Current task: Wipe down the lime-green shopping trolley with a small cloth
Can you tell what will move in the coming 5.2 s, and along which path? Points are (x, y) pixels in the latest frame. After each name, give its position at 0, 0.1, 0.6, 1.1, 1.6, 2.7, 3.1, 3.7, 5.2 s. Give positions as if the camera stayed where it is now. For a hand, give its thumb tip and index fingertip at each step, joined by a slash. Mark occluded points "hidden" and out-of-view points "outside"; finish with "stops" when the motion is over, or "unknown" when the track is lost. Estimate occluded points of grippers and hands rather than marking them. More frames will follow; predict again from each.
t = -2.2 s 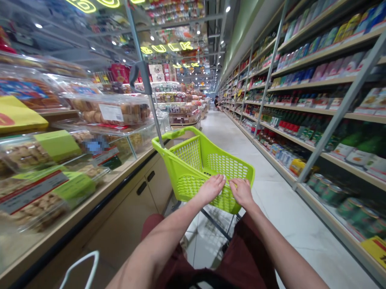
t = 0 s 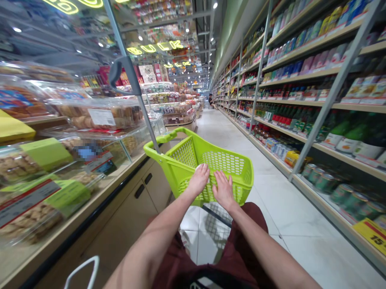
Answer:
small white cloth: (206, 167) (208, 169) (211, 168) (201, 171) (225, 180) (243, 170) (221, 166) (229, 166) (213, 166)
left hand: (205, 176)/(209, 169) (210, 179)/(214, 171) (210, 179)/(211, 164) (200, 184)/(199, 167) (196, 180)/(193, 166) (192, 181)/(193, 165) (191, 182)/(192, 165) unknown
right hand: (216, 185)/(214, 173) (218, 184)/(216, 172) (213, 182)/(210, 170) (200, 177)/(201, 168) (230, 184)/(225, 178) (243, 178)/(239, 167) (225, 174)/(220, 166) (231, 172)/(228, 164) (218, 173)/(212, 165)

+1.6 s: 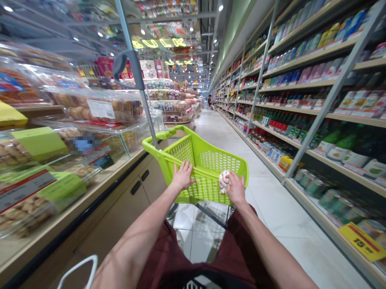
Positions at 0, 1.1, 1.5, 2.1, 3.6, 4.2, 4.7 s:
small white cloth: (224, 181) (242, 171) (220, 166) (228, 167) (213, 165) (197, 165) (214, 167)
right hand: (229, 184)/(224, 179) (241, 179)/(238, 168) (224, 174)/(219, 166) (230, 173)/(227, 164) (217, 173)/(211, 164) (202, 172)/(197, 163) (217, 174)/(213, 165)

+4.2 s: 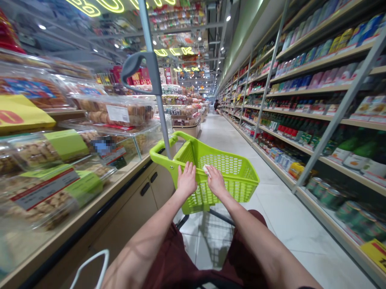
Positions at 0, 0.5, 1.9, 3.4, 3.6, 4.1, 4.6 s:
small white cloth: (206, 169) (223, 171) (216, 172) (180, 158) (186, 160) (173, 162) (193, 159)
left hand: (195, 181)/(195, 166) (195, 180)/(196, 166) (214, 176)/(214, 167) (179, 164)/(184, 158) (185, 168)/(191, 162) (182, 163)/(188, 161) (189, 165)/(195, 157)
right hand: (210, 176)/(206, 166) (226, 178)/(222, 169) (216, 175)/(212, 171) (214, 183)/(212, 173) stops

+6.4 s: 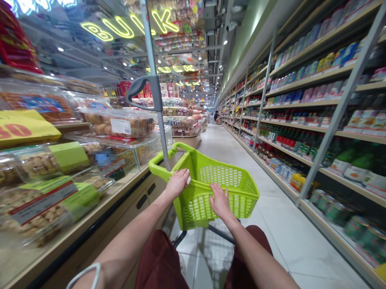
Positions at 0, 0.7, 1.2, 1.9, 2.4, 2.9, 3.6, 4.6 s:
small white cloth: (188, 179) (188, 181) (185, 179) (187, 183) (188, 185) (202, 182) hidden (241, 187)
left hand: (186, 181)/(190, 172) (186, 179)/(190, 173) (183, 179)/(187, 172) (192, 186)/(196, 176) (186, 193)/(188, 176) stops
right hand: (213, 197)/(210, 185) (214, 196)/(210, 185) (213, 194)/(209, 185) (193, 191)/(189, 175) (189, 186)/(187, 174) (205, 187)/(200, 177) (221, 192)/(215, 182) (243, 197)/(238, 185)

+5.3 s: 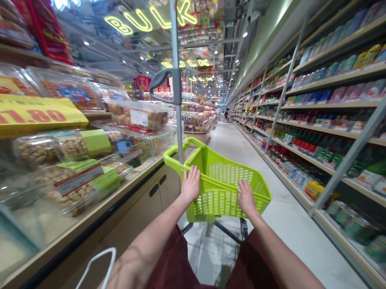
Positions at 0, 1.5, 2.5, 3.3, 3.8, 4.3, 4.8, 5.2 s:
lime-green shopping trolley: (217, 182) (212, 188) (209, 192) (207, 191) (207, 190) (210, 188) (214, 184) (215, 182)
small white cloth: (239, 186) (179, 155) (171, 145) (173, 127) (172, 135) (177, 155) (179, 184) (182, 172)
left hand: (197, 186)/(200, 171) (179, 158)/(181, 155) (175, 171)/(170, 156) (175, 169)/(171, 154) (178, 166)/(173, 151) (176, 172)/(172, 158) (177, 192)/(174, 177) (179, 194)/(177, 178)
right hand: (242, 193)/(237, 182) (179, 167)/(179, 152) (179, 153)/(172, 152) (181, 140)/(171, 134) (182, 146)/(171, 141) (184, 165)/(174, 160) (184, 192)/(176, 187) (187, 185)/(180, 177)

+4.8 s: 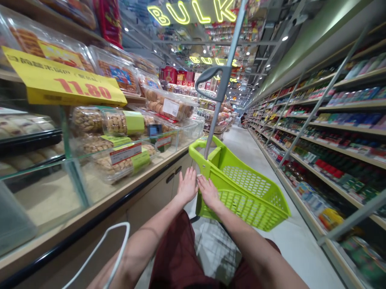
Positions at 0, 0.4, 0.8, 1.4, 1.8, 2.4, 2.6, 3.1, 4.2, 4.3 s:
small white cloth: (199, 178) (204, 168) (205, 167) (207, 166) (205, 185) (206, 184) (212, 170) (218, 190) (240, 194) (239, 199)
left hand: (197, 186)/(196, 171) (199, 188)/(199, 172) (197, 188)/(196, 172) (197, 189)/(197, 172) (200, 193)/(201, 178) unknown
right hand: (202, 188)/(196, 181) (207, 181)/(202, 172) (208, 181)/(203, 171) (210, 182)/(204, 170) (206, 195)/(200, 188) (209, 193)/(202, 184) (216, 184)/(210, 173) (220, 200)/(214, 190) (241, 209)/(236, 197) (241, 214)/(235, 202)

